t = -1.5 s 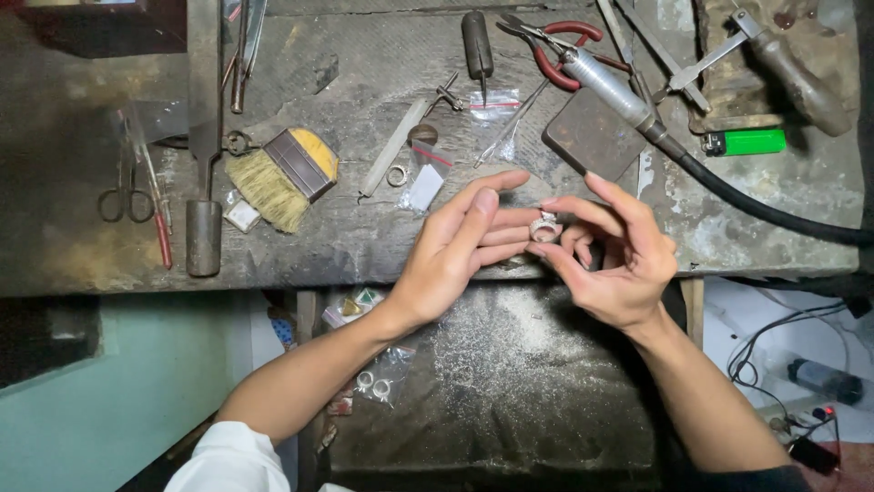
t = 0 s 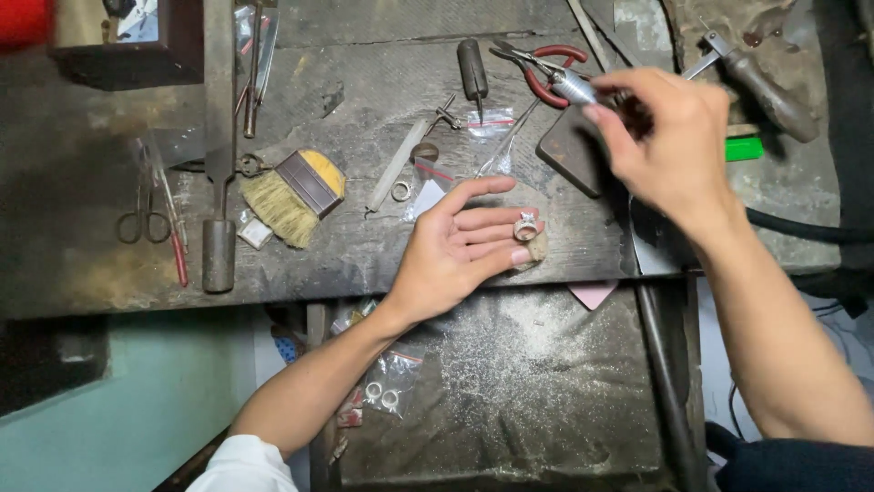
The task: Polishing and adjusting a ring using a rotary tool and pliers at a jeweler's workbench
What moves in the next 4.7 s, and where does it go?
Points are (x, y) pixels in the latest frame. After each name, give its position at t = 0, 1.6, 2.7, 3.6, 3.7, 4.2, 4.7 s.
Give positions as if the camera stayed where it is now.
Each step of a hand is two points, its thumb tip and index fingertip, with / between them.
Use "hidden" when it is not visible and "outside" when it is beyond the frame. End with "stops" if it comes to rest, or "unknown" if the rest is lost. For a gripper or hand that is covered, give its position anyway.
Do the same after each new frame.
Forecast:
silver ring with gemstone: (526, 227) (516, 221) (545, 228) stops
red-handled pliers: (538, 67) hidden (583, 298) (555, 272) stops
left hand: (528, 259)/(515, 186) (513, 238)/(509, 187) (537, 238)/(555, 224) (533, 228)/(527, 231) (533, 228)/(526, 230) (533, 229)/(523, 230) (536, 228)/(517, 232)

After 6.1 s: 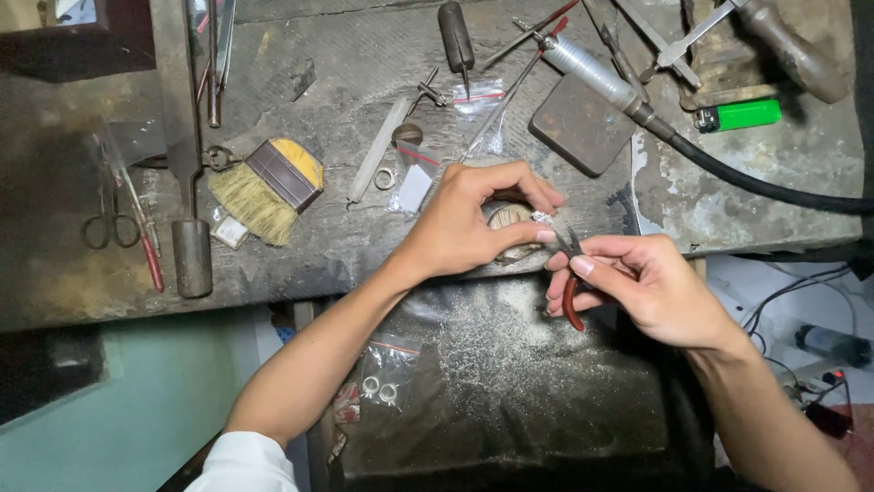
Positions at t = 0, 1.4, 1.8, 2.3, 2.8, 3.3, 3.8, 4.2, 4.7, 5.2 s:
silver ring with gemstone: (542, 219) (547, 220) (546, 219) (542, 219) (559, 237) (544, 246) (540, 251) (540, 252) (540, 254) (543, 234)
red-handled pliers: (574, 269) (553, 259) (554, 258) (569, 268) (625, 279) (584, 287) (572, 280) (570, 279) (568, 276) (596, 290)
left hand: (555, 237)/(547, 215) (536, 221)/(540, 222) (535, 221)/(539, 223) (533, 230)/(551, 213) (569, 258)/(583, 224) (553, 265)/(554, 246) (546, 266)/(541, 250) (542, 264)/(542, 249) (538, 258)/(538, 251) (557, 253)/(555, 234)
right hand: (575, 265)/(548, 273) (547, 257)/(529, 265) (549, 257)/(531, 269) (555, 274)/(536, 270) (609, 288)/(579, 273) (578, 289)/(555, 310) (562, 282)/(556, 312) (560, 282)/(554, 311) (554, 280)/(569, 316) (586, 296)/(563, 309)

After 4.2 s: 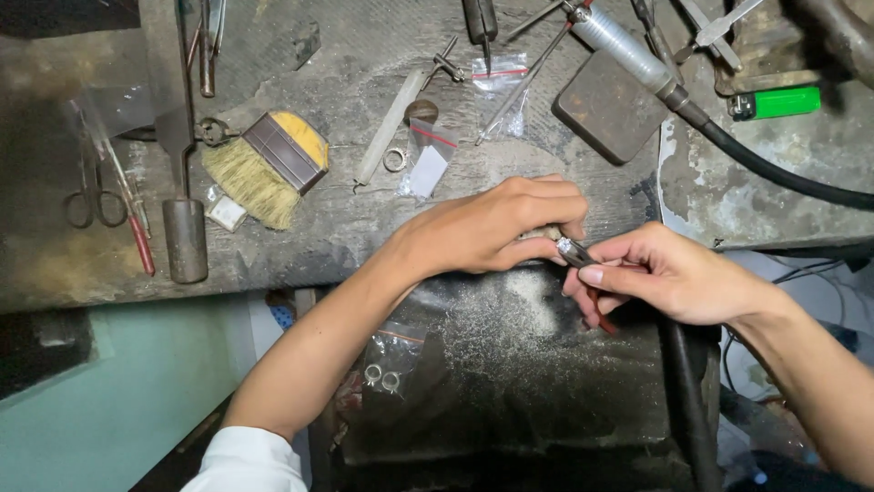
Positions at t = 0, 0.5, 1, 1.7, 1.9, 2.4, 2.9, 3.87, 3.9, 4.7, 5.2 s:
silver ring with gemstone: (564, 245) (564, 246) (573, 227) (582, 235) (571, 233) (565, 243) (564, 244) (564, 244) (564, 245) (591, 262) (569, 239)
red-handled pliers: (593, 273) (590, 270) (619, 286) (632, 289) (612, 283) (602, 270) (599, 272) (598, 271) (596, 270) (661, 282) (629, 248)
left hand: (566, 257)/(567, 241) (561, 250)/(562, 244) (588, 248)/(586, 227) (606, 267)/(600, 229) (590, 264)/(572, 237) (580, 268)/(563, 240) (576, 269)/(564, 245) (581, 266)/(559, 243) (581, 266)/(558, 242) (617, 306)/(595, 247) (570, 265)/(576, 220)
right hand: (583, 276)/(573, 306) (576, 274)/(589, 311) (609, 291)/(582, 303) (623, 298)/(590, 310) (607, 289)/(578, 309) (599, 277)/(574, 307) (587, 277)/(583, 312) (579, 273)/(590, 313) (578, 273)/(589, 314) (612, 273)/(614, 267) (583, 251)/(588, 240)

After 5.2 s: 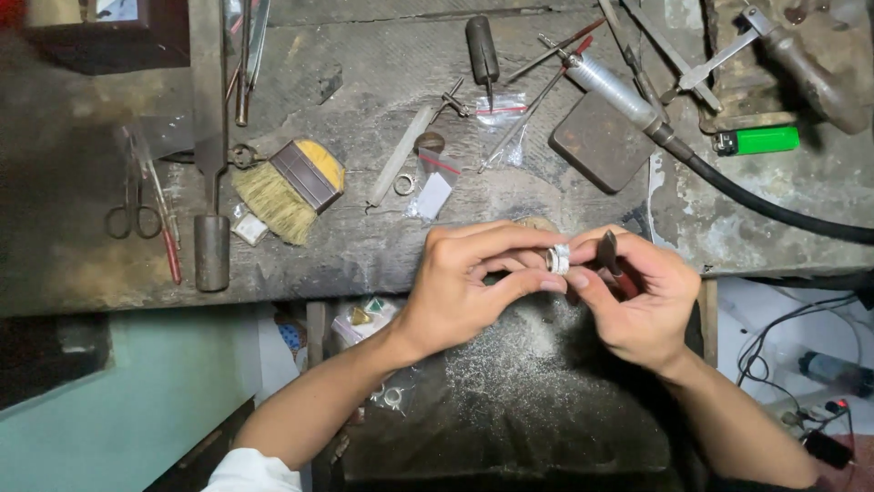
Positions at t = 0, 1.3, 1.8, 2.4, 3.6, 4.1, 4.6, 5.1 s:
silver ring with gemstone: (557, 258) (567, 262) (566, 264) (551, 258) (552, 275) (556, 287) (561, 289) (552, 274)
red-handled pliers: (613, 268) (640, 269) (633, 268) (624, 263) (574, 316) (578, 321) (583, 321) (582, 315)
left hand: (556, 281)/(562, 240) (516, 231)/(537, 183) (513, 229)/(537, 189) (498, 214)/(538, 193) (540, 273)/(556, 237) (542, 282)/(573, 256) (554, 294)/(572, 277) (546, 286)/(526, 282)
right hand: (571, 270)/(577, 260) (559, 277)/(636, 207) (560, 276)/(629, 206) (548, 280)/(627, 200) (561, 328)/(535, 321) (564, 328)/(542, 323) (566, 323)/(574, 352) (564, 325)/(546, 324)

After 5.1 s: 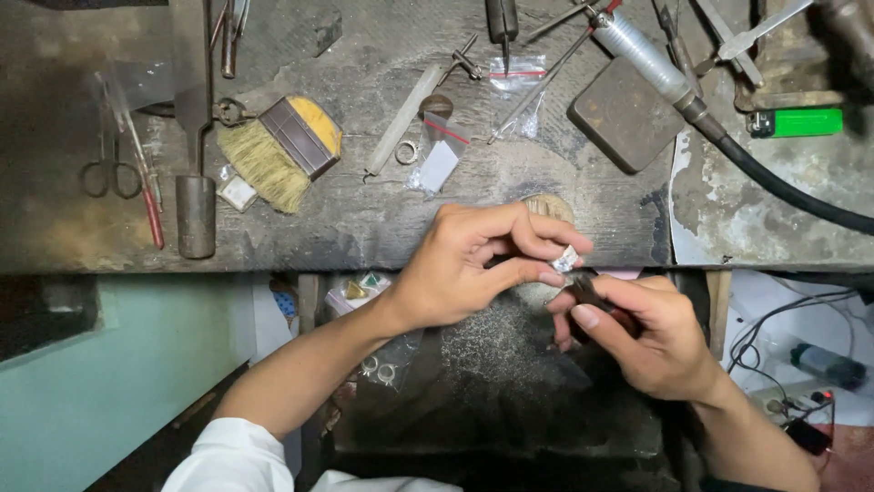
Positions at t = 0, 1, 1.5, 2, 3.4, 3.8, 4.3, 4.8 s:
silver ring with gemstone: (567, 260) (575, 282) (573, 291) (571, 284) (579, 302) (579, 290) (565, 292) (558, 274)
red-handled pliers: (593, 303) (593, 314) (588, 321) (592, 318) (598, 335) (616, 335) (636, 308) (637, 290)
left hand: (560, 272)/(537, 267) (568, 299)/(580, 265) (560, 297)/(576, 283) (560, 295)/(576, 275) (565, 298)/(589, 293) (572, 300)/(591, 275) (577, 297)/(575, 277) (568, 283)/(555, 270)
right hand: (573, 313)/(553, 311) (574, 319)/(579, 347) (573, 324)/(574, 352) (574, 331)/(566, 342) (592, 336)/(611, 376) (619, 351)/(579, 365) (590, 301)/(590, 289) (607, 297)/(586, 276)

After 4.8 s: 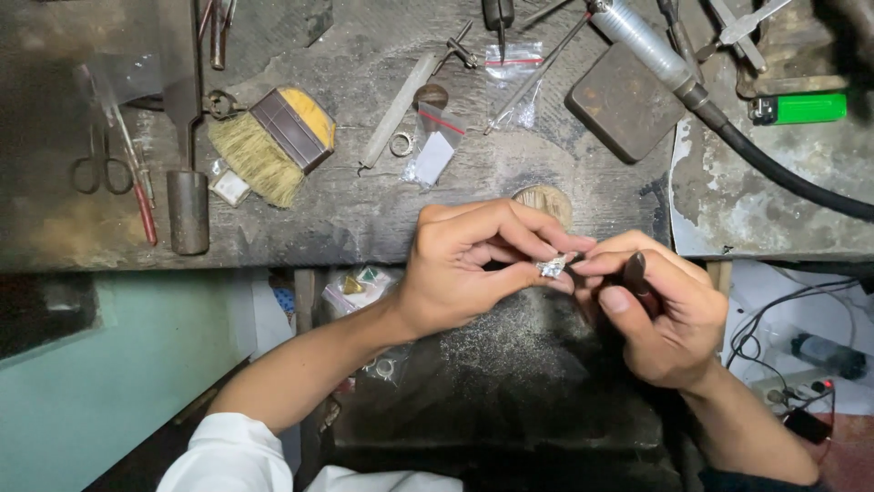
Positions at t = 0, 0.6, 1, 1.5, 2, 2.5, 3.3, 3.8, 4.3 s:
silver ring with gemstone: (554, 267) (557, 268) (561, 276) (566, 271) (590, 272) (579, 285) (580, 283) (581, 286) (582, 294)
red-handled pliers: (636, 283) (578, 308) (580, 311) (577, 308) (606, 312) (593, 316) stops
left hand: (565, 276)/(552, 263) (562, 276)/(558, 259) (566, 282)/(564, 268) (568, 277)/(544, 275) (564, 299)/(591, 256) (571, 292)/(575, 275) (571, 289)/(589, 265) (572, 295)/(590, 268) (573, 303)/(581, 286)
right hand: (606, 290)/(584, 269) (566, 319)/(537, 318) (569, 325)/(543, 336) (572, 321)/(552, 344) (603, 325)/(602, 365) (590, 328)/(601, 367) (582, 329)/(553, 333) (584, 327)/(561, 336) (587, 328)/(586, 353)

